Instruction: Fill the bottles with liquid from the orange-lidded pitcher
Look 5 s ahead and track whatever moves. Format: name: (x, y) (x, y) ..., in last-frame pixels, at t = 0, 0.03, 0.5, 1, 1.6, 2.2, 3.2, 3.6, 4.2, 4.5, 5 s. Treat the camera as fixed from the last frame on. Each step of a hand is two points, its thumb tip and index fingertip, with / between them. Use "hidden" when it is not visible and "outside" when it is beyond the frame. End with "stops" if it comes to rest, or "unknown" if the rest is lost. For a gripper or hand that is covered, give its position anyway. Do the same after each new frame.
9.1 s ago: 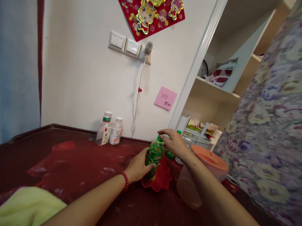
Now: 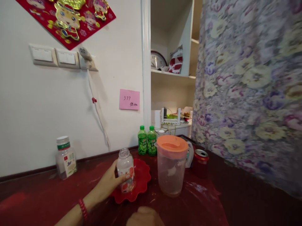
orange-lidded pitcher: (172, 166) (172, 166) (172, 166) (172, 165) (167, 165) (154, 149) (145, 143) (144, 142) (139, 143) stops

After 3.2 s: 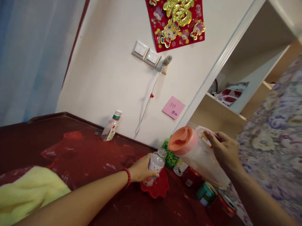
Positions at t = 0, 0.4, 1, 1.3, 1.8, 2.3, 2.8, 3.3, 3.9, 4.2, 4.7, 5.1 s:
right hand: (206, 131)/(209, 140) (205, 129)/(209, 139) (202, 128)/(210, 139) (201, 128)/(209, 139) stops

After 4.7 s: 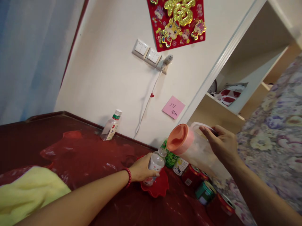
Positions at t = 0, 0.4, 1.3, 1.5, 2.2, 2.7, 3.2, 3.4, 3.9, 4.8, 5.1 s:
right hand: (201, 127)/(208, 137) (201, 127)/(208, 137) (199, 126)/(208, 137) (199, 126)/(207, 136) (198, 126)/(206, 136) (198, 127)/(206, 136) (197, 127)/(206, 137) (197, 127)/(205, 137) (196, 127)/(205, 137) (195, 128)/(202, 137) (194, 129)/(202, 137)

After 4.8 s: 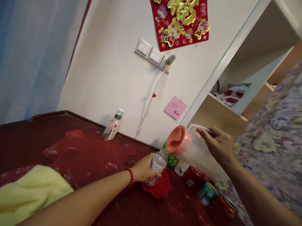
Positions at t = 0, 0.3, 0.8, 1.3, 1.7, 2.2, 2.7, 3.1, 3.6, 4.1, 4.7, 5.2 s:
orange-lidded pitcher: (196, 153) (196, 153) (196, 153) (196, 153) (195, 153) (195, 154) (194, 154) (194, 154) (193, 170) (198, 181) (203, 193) (203, 193)
left hand: (160, 176)/(159, 159) (160, 176)/(159, 159) (160, 176)/(159, 159) (160, 176)/(159, 159) (160, 176)/(159, 160) (160, 176)/(159, 159) (160, 176)/(159, 160) (160, 176)/(159, 160) (159, 175)/(159, 158) (162, 171)/(161, 156) stops
right hand: (198, 129)/(206, 138) (197, 129)/(205, 138) (197, 129)/(205, 138) (197, 129)/(205, 138) (198, 130)/(205, 138) (196, 130)/(204, 139) (196, 131)/(203, 140) (196, 130)/(203, 140) (216, 153)/(212, 162) unknown

